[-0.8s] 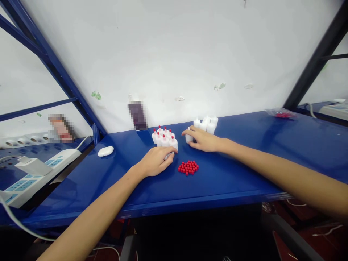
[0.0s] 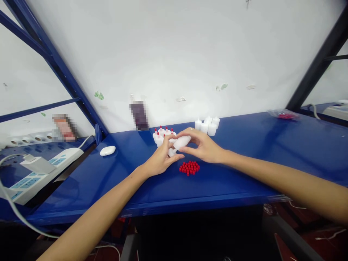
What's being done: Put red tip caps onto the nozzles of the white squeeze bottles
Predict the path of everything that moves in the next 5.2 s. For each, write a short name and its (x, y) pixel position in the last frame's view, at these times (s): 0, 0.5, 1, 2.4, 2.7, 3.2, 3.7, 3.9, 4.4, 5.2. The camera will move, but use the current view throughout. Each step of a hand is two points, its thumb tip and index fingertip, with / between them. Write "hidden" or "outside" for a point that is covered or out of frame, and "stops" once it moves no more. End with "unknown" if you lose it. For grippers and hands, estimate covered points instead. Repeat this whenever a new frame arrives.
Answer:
stack of white nozzle tops: (182, 141) (174, 146) (172, 153) (174, 158) (175, 156) (172, 155) (174, 157) (174, 156) (170, 155) (170, 150)
red tip cap: hidden hidden hidden (187, 156) (188, 155) (184, 154) (185, 156) (186, 156) (182, 151) (178, 147)
left hand: (183, 155)/(178, 138) (181, 151)/(180, 133) (180, 160)/(181, 149) (182, 165)/(181, 155) (182, 164)/(181, 152) (180, 162)/(177, 152) (180, 164)/(178, 156) (180, 164)/(178, 155) (180, 161)/(177, 153) (180, 156)/(179, 147)
right hand: (181, 151)/(176, 139) (180, 155)/(170, 132) (199, 163)/(197, 163) (190, 160)/(188, 155) (190, 157)/(189, 150) (186, 156)/(183, 156) (187, 159)/(185, 159) (187, 159)/(184, 159) (186, 155)/(182, 150) (187, 153)/(179, 151)

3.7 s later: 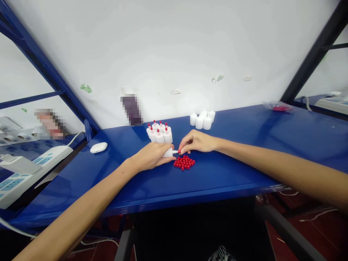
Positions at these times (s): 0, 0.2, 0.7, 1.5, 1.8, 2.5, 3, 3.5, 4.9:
stack of white nozzle tops: (167, 153) (168, 152) (164, 150) (164, 146) (164, 146) (158, 147) (160, 150) stops
red tip cap: (179, 152) (180, 151) (176, 146) (171, 143) hidden hidden hidden hidden hidden
left hand: (174, 160)/(173, 151) (174, 159)/(172, 151) (174, 156)/(171, 148) (174, 151)/(173, 142) (173, 152)/(173, 141) (168, 149)/(169, 143) (170, 153)/(171, 147) stops
right hand: (181, 155)/(179, 154) (181, 154)/(179, 154) (180, 150)/(176, 145) (181, 148)/(172, 146) (180, 148)/(174, 146) (181, 141)/(175, 139) (190, 155)/(188, 157) (191, 159)/(187, 159) (195, 156)/(196, 151)

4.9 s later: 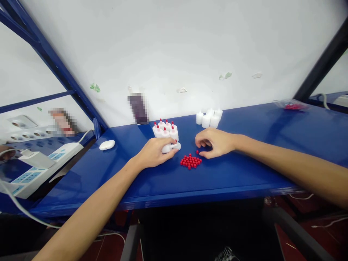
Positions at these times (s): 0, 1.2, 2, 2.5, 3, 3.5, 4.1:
stack of white nozzle tops: (167, 148) (169, 149) (169, 141) (169, 139) (162, 137) (166, 146) (168, 148)
red tip cap: (197, 152) (180, 146) (178, 135) (175, 133) (177, 135) (175, 138) hidden
red tip cap: hidden hidden hidden hidden hidden (189, 154) (180, 143)
left hand: (177, 151)/(177, 146) (179, 152)/(180, 149) (178, 140)/(176, 137) (177, 143)/(176, 130) (166, 136)/(169, 127) (172, 146)/(175, 145) (174, 149)/(179, 140)
right hand: (202, 155)/(203, 150) (183, 149)/(177, 149) (180, 137)/(177, 134) (183, 143)/(173, 137) (181, 146)/(173, 141) (193, 152)/(188, 155) (183, 144)/(181, 144)

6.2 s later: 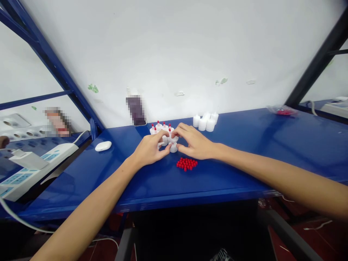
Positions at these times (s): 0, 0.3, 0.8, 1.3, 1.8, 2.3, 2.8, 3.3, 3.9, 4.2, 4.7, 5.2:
stack of white nozzle tops: (162, 144) (162, 144) (161, 146) (163, 151) hidden hidden hidden hidden hidden hidden hidden hidden
stack of white nozzle tops: (202, 125) (202, 125) (202, 125) (202, 125) (202, 125) (202, 125) (202, 125) (202, 125) (202, 125) (203, 124) (197, 131) (186, 133)
white nozzle top: hidden hidden hidden hidden (169, 154) (170, 153) (183, 141) (178, 143) stops
red tip cap: hidden hidden hidden (178, 147) (174, 154) (174, 153) (176, 145) (178, 138) stops
left hand: (169, 147)/(169, 138) (168, 146)/(169, 139) (168, 146)/(169, 145) (168, 153)/(168, 153) (172, 157)/(175, 149) (174, 156)/(177, 149) (177, 153)/(182, 136) (168, 147)/(171, 139) (175, 150)/(177, 143) (173, 147)/(172, 147) (170, 144)/(169, 147) (175, 148)/(175, 133)
right hand: (177, 146)/(174, 141) (178, 146)/(168, 133) (187, 155)/(180, 158) (181, 150)/(178, 150) (177, 157)/(172, 158) (176, 156)/(175, 155) (187, 137)/(186, 137) (184, 140)/(178, 136) (188, 143)/(185, 145) (202, 124)/(200, 117) (195, 132)/(192, 126) (182, 140)/(177, 127)

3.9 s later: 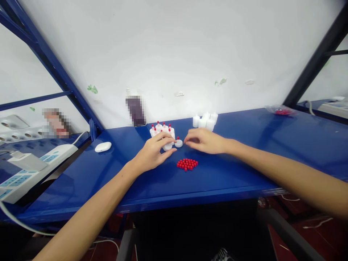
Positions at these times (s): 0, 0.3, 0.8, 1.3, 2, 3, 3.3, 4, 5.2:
stack of white nozzle tops: (202, 123) (203, 124) (197, 131) (186, 133) (175, 141) (173, 142) (164, 145) (167, 147) (169, 153)
left hand: (175, 150)/(177, 143) (173, 147)/(172, 147) (170, 144)/(170, 148) (175, 148)/(175, 133) (177, 149)/(175, 129) (179, 148)/(178, 135) (170, 153)/(169, 137) (171, 153)/(173, 141) (177, 161)/(177, 147)
right hand: (188, 143)/(185, 145) (202, 124)/(200, 117) (195, 132)/(192, 126) (182, 140)/(177, 128) (178, 147)/(171, 129) (178, 151)/(173, 119) (191, 154)/(185, 156) (192, 157)/(190, 157) (186, 155)/(182, 154)

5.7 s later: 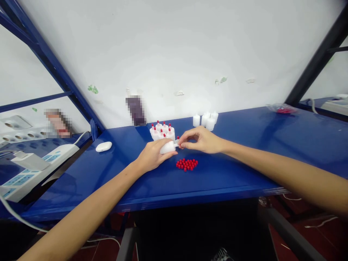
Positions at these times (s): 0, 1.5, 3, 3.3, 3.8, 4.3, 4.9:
stack of white nozzle tops: (167, 147) (157, 142) (158, 142) (158, 142) (161, 146) (164, 150) (165, 151)
white nozzle top: hidden (182, 158) (178, 140) stops
red tip cap: (179, 144) (175, 159) (177, 135) stops
left hand: (175, 154)/(173, 141) (167, 142)/(164, 138) (168, 142)/(165, 138) (168, 141)/(165, 138) (171, 147)/(169, 142) (175, 155)/(171, 148) (175, 157)/(171, 148)
right hand: (183, 146)/(179, 145) (183, 156)/(178, 158) (185, 154)/(177, 155) (184, 161)/(179, 165) (182, 145)/(180, 145) (180, 151)/(178, 151) (180, 150)/(179, 149)

